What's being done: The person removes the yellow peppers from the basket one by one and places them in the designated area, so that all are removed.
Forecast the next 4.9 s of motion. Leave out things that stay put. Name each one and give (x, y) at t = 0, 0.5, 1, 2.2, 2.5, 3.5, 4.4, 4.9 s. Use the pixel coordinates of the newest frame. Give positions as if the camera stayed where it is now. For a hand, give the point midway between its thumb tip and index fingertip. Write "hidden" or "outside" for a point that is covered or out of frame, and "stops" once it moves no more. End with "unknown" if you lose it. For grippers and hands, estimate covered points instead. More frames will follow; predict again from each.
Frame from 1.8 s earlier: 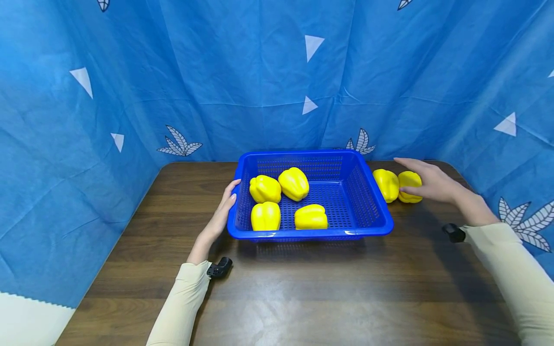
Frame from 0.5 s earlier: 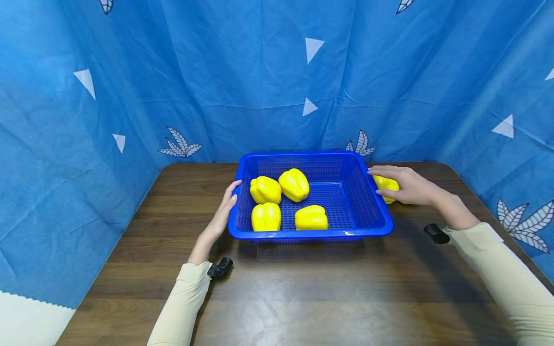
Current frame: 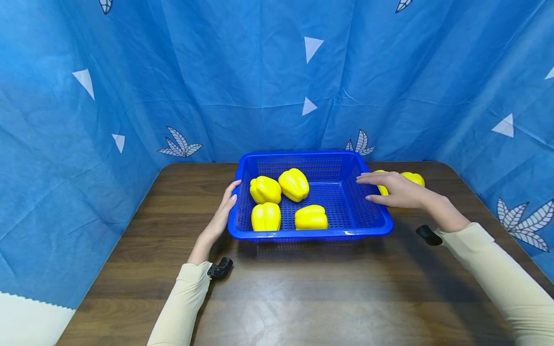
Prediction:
yellow bell pepper: (311, 219) (311, 219) (311, 219) (309, 218) (308, 218) (300, 218) stops
right hand: (364, 190) (353, 197) (342, 209) (326, 219) (326, 219) (305, 224) (299, 220) (295, 216)

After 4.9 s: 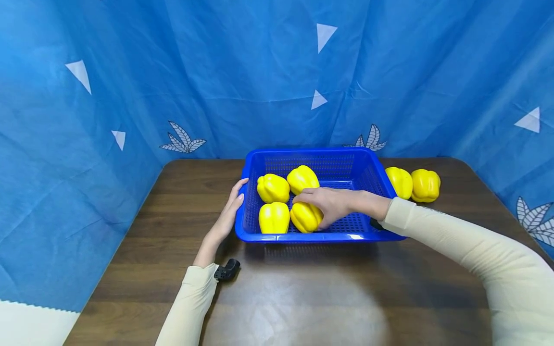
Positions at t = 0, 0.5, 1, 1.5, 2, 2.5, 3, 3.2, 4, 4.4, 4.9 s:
yellow bell pepper: (306, 216) (311, 208) (319, 203) (327, 196) (340, 185) (361, 175) (379, 168) (389, 164) (427, 162) (443, 163) (457, 166)
right hand: (305, 218) (310, 208) (318, 203) (326, 196) (339, 184) (362, 175) (383, 167) (393, 163) (431, 161) (446, 162) (460, 164)

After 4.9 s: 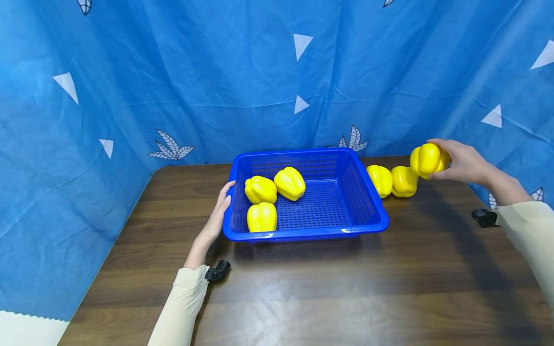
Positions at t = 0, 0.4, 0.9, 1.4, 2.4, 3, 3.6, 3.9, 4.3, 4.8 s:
yellow bell pepper: (429, 161) (434, 166) (436, 174) (433, 178) stops
right hand: (433, 159) (439, 164) (442, 173) (439, 178) (434, 180) (433, 181) (433, 178) (435, 177) (439, 177) (436, 173)

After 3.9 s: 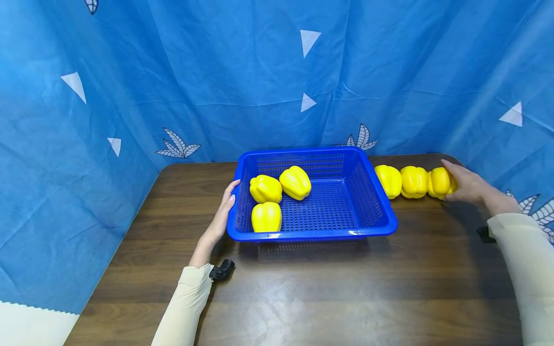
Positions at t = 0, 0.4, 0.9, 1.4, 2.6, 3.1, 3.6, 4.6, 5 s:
right hand: (447, 178) (451, 178) (448, 174) (436, 166) (399, 155) (380, 154) (365, 154) unknown

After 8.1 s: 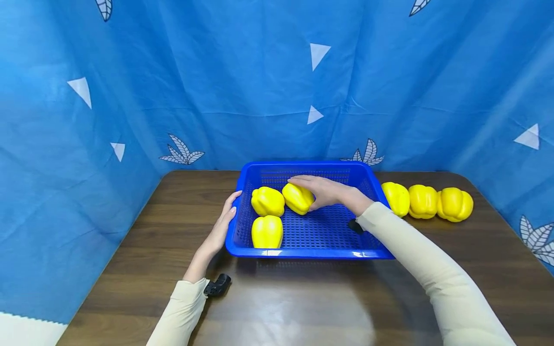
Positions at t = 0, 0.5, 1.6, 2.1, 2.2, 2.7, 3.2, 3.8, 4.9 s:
yellow bell pepper: (298, 198) (298, 198) (300, 199) (297, 191) (298, 190) (303, 191) (315, 188) (327, 182) (361, 177)
right hand: (299, 196) (300, 197) (299, 199) (297, 191) (298, 190) (304, 189) (314, 187) (328, 182) (364, 176)

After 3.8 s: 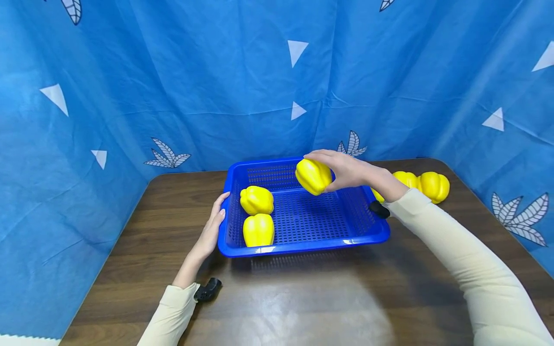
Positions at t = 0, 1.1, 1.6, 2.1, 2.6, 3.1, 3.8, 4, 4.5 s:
yellow bell pepper: (313, 176) (344, 169) (358, 164) (370, 163) (385, 166) (394, 176) (396, 195) (396, 199) (396, 207)
right hand: (314, 176) (348, 168) (363, 163) (376, 162) (392, 167) (401, 177) (402, 196) (402, 202) (402, 210)

